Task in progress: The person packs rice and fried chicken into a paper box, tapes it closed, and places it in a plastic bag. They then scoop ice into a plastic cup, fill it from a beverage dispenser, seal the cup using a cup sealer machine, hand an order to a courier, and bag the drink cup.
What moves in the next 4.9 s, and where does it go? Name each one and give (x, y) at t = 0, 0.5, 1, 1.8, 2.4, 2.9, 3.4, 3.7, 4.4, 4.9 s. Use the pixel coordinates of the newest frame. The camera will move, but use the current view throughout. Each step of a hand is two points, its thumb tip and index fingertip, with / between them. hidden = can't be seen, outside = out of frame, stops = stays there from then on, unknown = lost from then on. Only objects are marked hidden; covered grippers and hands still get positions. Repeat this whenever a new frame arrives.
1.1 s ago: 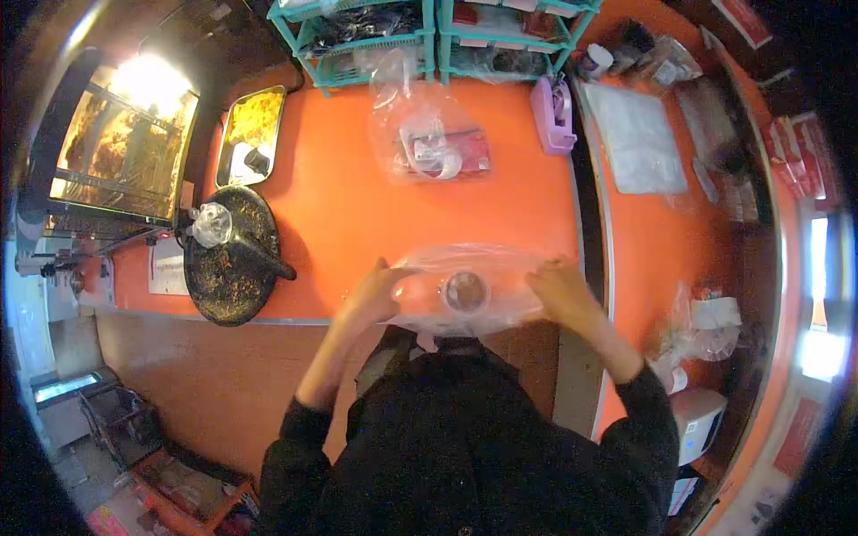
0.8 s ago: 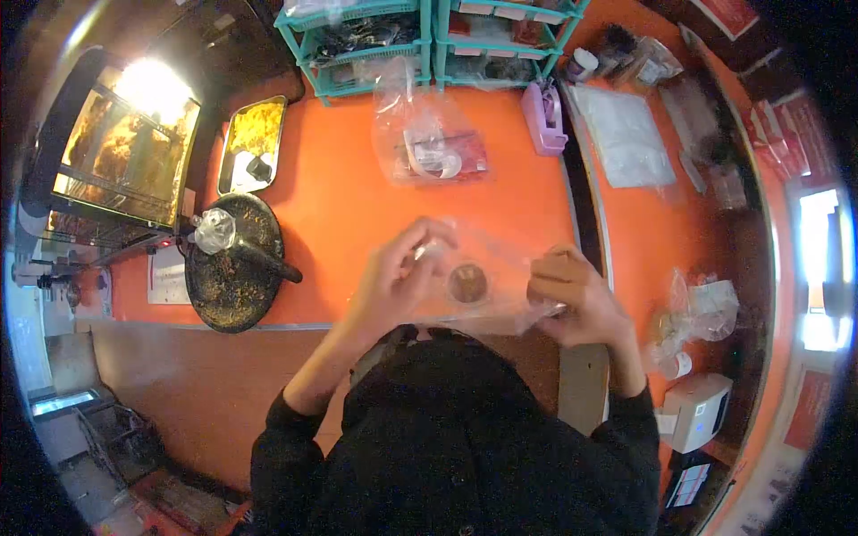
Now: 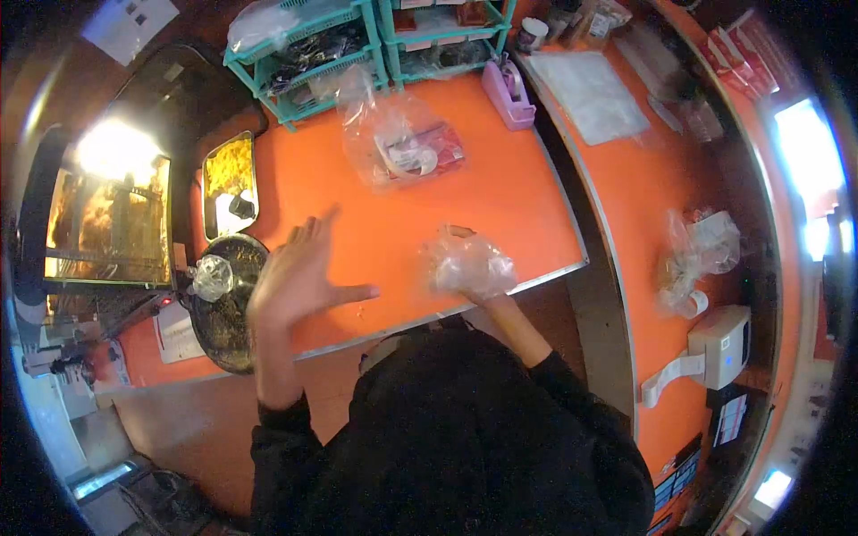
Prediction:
clear plastic drink bag: (466, 265) (381, 281) (329, 243) (383, 229) (393, 228) (399, 221) (421, 204) (422, 209) (413, 217) (412, 219)
sealed plastic cup of dark drink: (463, 255) (448, 242) (431, 228) (422, 241) (443, 242) (444, 242) (445, 244) stops
left hand: (369, 298)/(332, 205) (458, 251)/(441, 232) (366, 205)/(381, 206) (413, 227)/(405, 222) (431, 237)/(424, 233) (436, 234)/(420, 220) (443, 226)/(422, 233) (444, 224)/(428, 228) (444, 229)/(425, 220) (446, 231)/(427, 221)
right hand: (434, 267)/(428, 246) (421, 263)/(390, 244) (447, 254)/(447, 205) (532, 42)/(535, 36) (526, 19)/(532, 12) (524, 85)/(522, 82) (450, 246)/(454, 242) (444, 247)/(444, 242) (457, 224)/(455, 218) (454, 229)/(452, 225)

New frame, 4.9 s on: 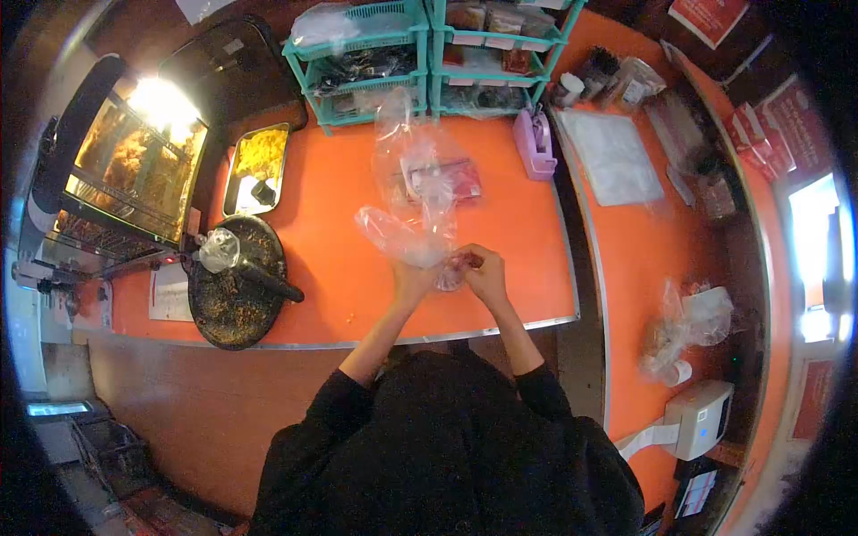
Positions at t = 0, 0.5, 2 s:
clear plastic drink bag: (420, 241) (422, 247) (368, 237)
sealed plastic cup of dark drink: (448, 276) (450, 280) (400, 261)
white paper receipt: (429, 182) (429, 182) (481, 158)
left hand: (448, 259)/(433, 247) (446, 266)/(435, 249) (394, 272)/(368, 267)
right hand: (456, 260)/(455, 256) (451, 270)/(454, 264) (491, 155)/(483, 152)

